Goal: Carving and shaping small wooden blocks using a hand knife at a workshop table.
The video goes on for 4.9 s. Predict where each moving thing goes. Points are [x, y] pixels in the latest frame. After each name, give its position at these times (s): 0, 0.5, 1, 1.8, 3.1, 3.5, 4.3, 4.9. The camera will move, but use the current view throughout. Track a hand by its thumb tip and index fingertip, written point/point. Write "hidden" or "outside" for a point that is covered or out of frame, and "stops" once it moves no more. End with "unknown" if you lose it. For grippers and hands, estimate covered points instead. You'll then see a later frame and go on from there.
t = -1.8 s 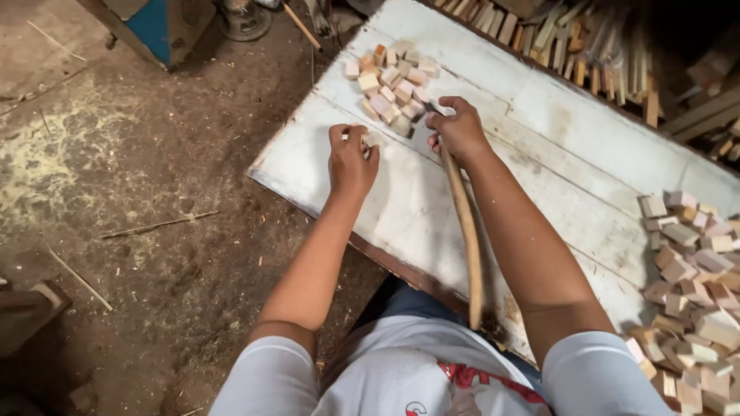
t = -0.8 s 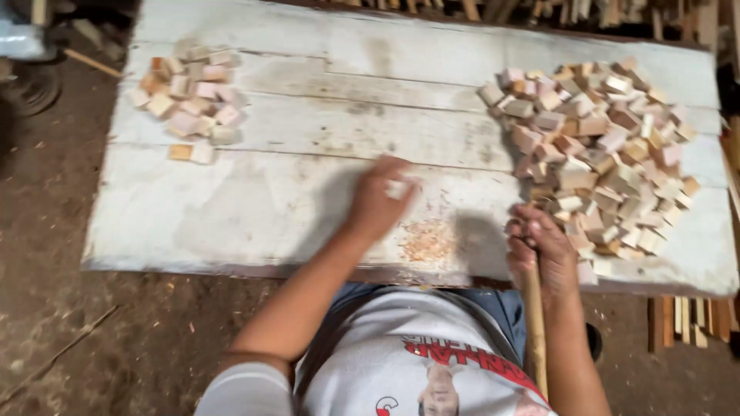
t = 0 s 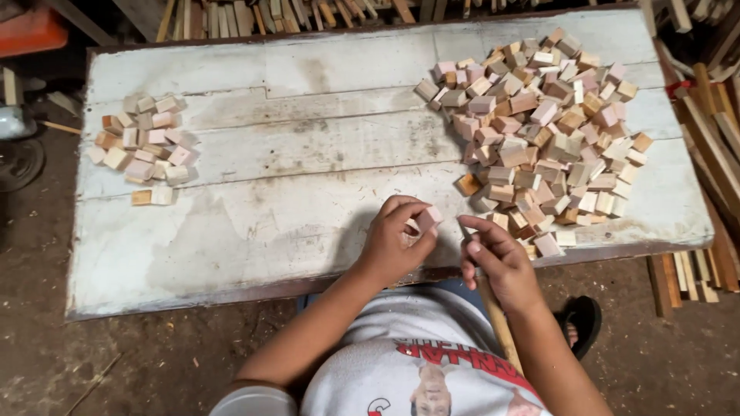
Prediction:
long wooden-handled carving knife: [494, 312] [441, 311] [453, 305] [440, 319] [436, 319] [450, 308] [430, 321] [436, 316]
pink wooden block: [429, 218] [387, 237] [385, 242] [380, 248] [380, 262] [372, 265] [365, 266] [366, 268]
left hand: [432, 231]/[430, 207] [388, 253]/[382, 225] [391, 253]/[376, 228] [384, 260]/[384, 240] [385, 274]/[379, 250] [368, 272]/[380, 250] [373, 273]/[371, 260] [375, 277]/[373, 260]
right hand: [471, 247]/[462, 222] [405, 260]/[395, 233] [419, 252]/[406, 233] [408, 271]/[393, 233] [400, 273]/[383, 251] [420, 254]/[406, 230] [393, 274]/[376, 254] [398, 262]/[385, 244]

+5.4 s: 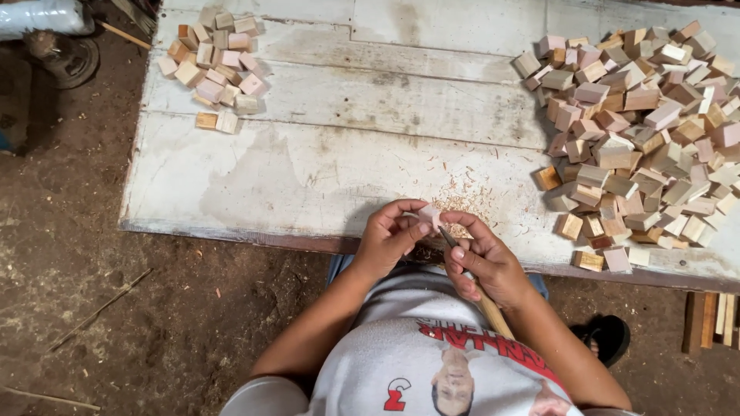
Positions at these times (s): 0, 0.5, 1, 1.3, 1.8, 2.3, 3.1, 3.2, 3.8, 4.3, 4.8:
long wooden-handled carving knife: [488, 307] [487, 306] [485, 307] [497, 297] [495, 298] [490, 304] [493, 300] [494, 298] [499, 296] [484, 310] [489, 306]
pink wooden block: [429, 216] [431, 218] [432, 226] [438, 242] [435, 223] [431, 220] [435, 224] [434, 221] [433, 222] [430, 222] [432, 231]
left hand: [428, 226]/[426, 206] [432, 231]/[429, 208] [433, 239]/[432, 215] [435, 255]/[438, 227] [442, 236]/[430, 228] [433, 231]/[431, 205] [440, 236]/[433, 219] [440, 233]/[432, 214] [437, 234]/[431, 216] [431, 232]/[424, 217] [434, 240]/[427, 221]
right hand: [454, 251]/[441, 219] [452, 250]/[439, 212] [450, 253]/[436, 220] [468, 232]/[455, 211] [459, 239]/[454, 206] [454, 243]/[445, 216] [461, 230]/[450, 212] [464, 235]/[454, 212] [473, 228]/[461, 206] [449, 254]/[436, 220] [457, 246]/[443, 224]

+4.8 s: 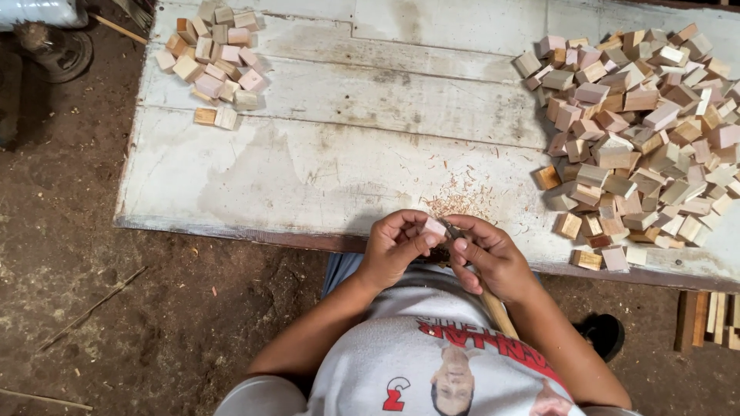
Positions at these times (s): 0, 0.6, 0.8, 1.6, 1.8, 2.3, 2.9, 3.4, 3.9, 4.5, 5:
right hand: [459, 244]/[445, 222] [463, 239]/[449, 215] [453, 245]/[443, 215] [448, 254]/[437, 219] [451, 251]/[436, 220] [448, 256]/[433, 220] [453, 257]/[439, 218] [453, 249]/[438, 227] [460, 240]/[448, 219] [450, 250]/[437, 217] [449, 256]/[436, 224]

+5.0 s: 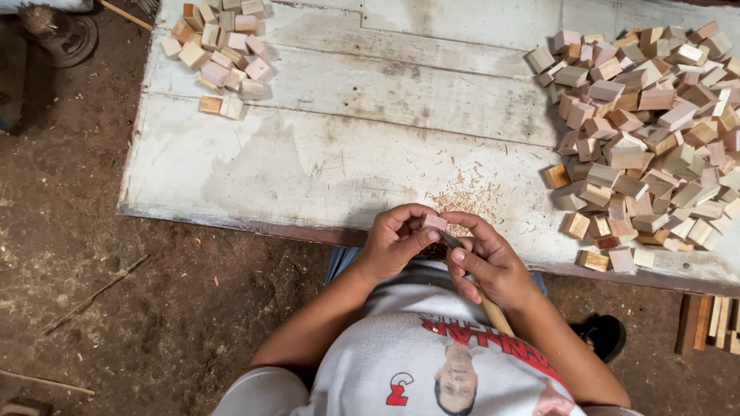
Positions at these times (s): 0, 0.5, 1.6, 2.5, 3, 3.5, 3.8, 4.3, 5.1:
long wooden-handled carving knife: [489, 307] [490, 310] [492, 305] [492, 305] [486, 307] [500, 299] [495, 294] [427, 207] [453, 209]
pink wooden block: [435, 223] [435, 224] [435, 228] [425, 218] [435, 217] [438, 228] [433, 229] [298, 137] [230, 82]
left hand: [440, 230]/[440, 218] [439, 231]/[441, 219] [442, 241]/[443, 220] [437, 233]/[435, 208] [436, 233]/[433, 212] [441, 238]/[443, 224] [434, 241]/[437, 219] [314, 143]/[292, 132] [262, 77]/[198, 52]
right hand: [455, 253]/[443, 220] [455, 255]/[443, 222] [457, 246]/[444, 223] [461, 243]/[448, 209] [450, 251]/[439, 210] [471, 235]/[457, 212] [465, 227]/[455, 206] [346, 133]/[344, 110] [378, 129]/[372, 102]

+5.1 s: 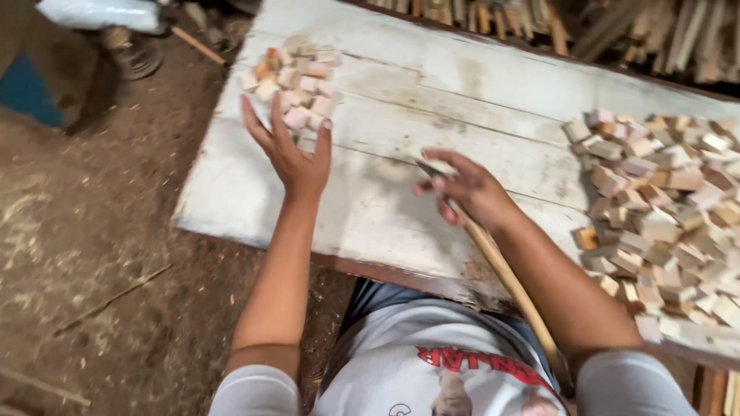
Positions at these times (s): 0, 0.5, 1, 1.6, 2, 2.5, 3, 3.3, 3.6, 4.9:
long wooden-handled carving knife: [499, 263] outside [582, 373] [547, 371] [546, 373] [548, 374] [563, 371] [559, 373] [553, 371] [548, 382]
orange-brown wooden block: [586, 238] [600, 240] [524, 257] [515, 276] [515, 278] [514, 281] [512, 283] [504, 282] stops
left hand: [330, 120]/[280, 94] [598, 251]/[583, 243] [533, 270]/[527, 246] [510, 289]/[501, 279] [510, 288]/[501, 281] [516, 293]/[501, 286] [517, 295]/[500, 282] [508, 293]/[499, 272] [505, 299]/[496, 278] [505, 291]/[498, 274]
right hand: [435, 180]/[429, 154] [681, 356]/[663, 323] [572, 303]/[566, 274] [518, 303]/[518, 272] [516, 306]/[516, 273] [521, 309]/[519, 276] [543, 298]/[534, 272] [538, 314]/[532, 274] [534, 302]/[525, 276] [517, 317]/[511, 283]

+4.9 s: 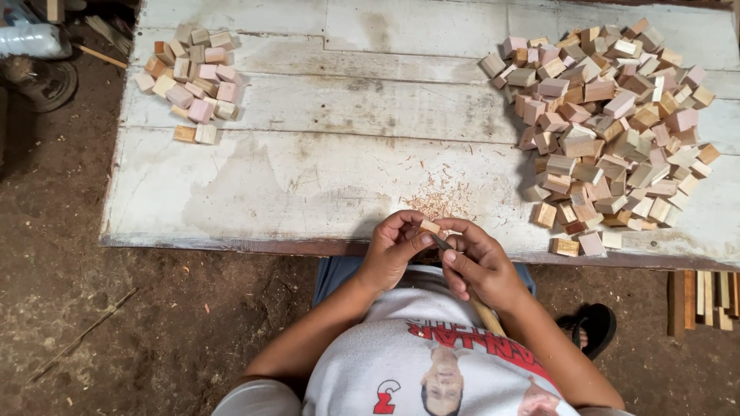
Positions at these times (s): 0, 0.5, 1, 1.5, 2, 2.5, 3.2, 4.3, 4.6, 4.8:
long wooden-handled carving knife: [482, 310] [490, 305] [480, 308] [482, 308] [486, 304] [482, 308] [483, 299] [482, 300] [495, 290] [488, 292]
left hand: [433, 234]/[427, 219] [437, 237]/[432, 224] [435, 238]/[427, 221] [431, 239]/[425, 222] [440, 243]/[433, 213] [431, 241]/[427, 220] [435, 249]/[430, 224] [436, 243]/[431, 222] [433, 237]/[429, 218] [431, 233]/[415, 197]
right hand: [446, 255]/[436, 225] [461, 246]/[447, 224] [447, 256]/[436, 226] [447, 252]/[435, 228] [457, 251]/[445, 228] [445, 254]/[434, 223] [452, 242]/[441, 224] [448, 247]/[436, 225] [470, 230]/[459, 205] [462, 238]/[450, 211]

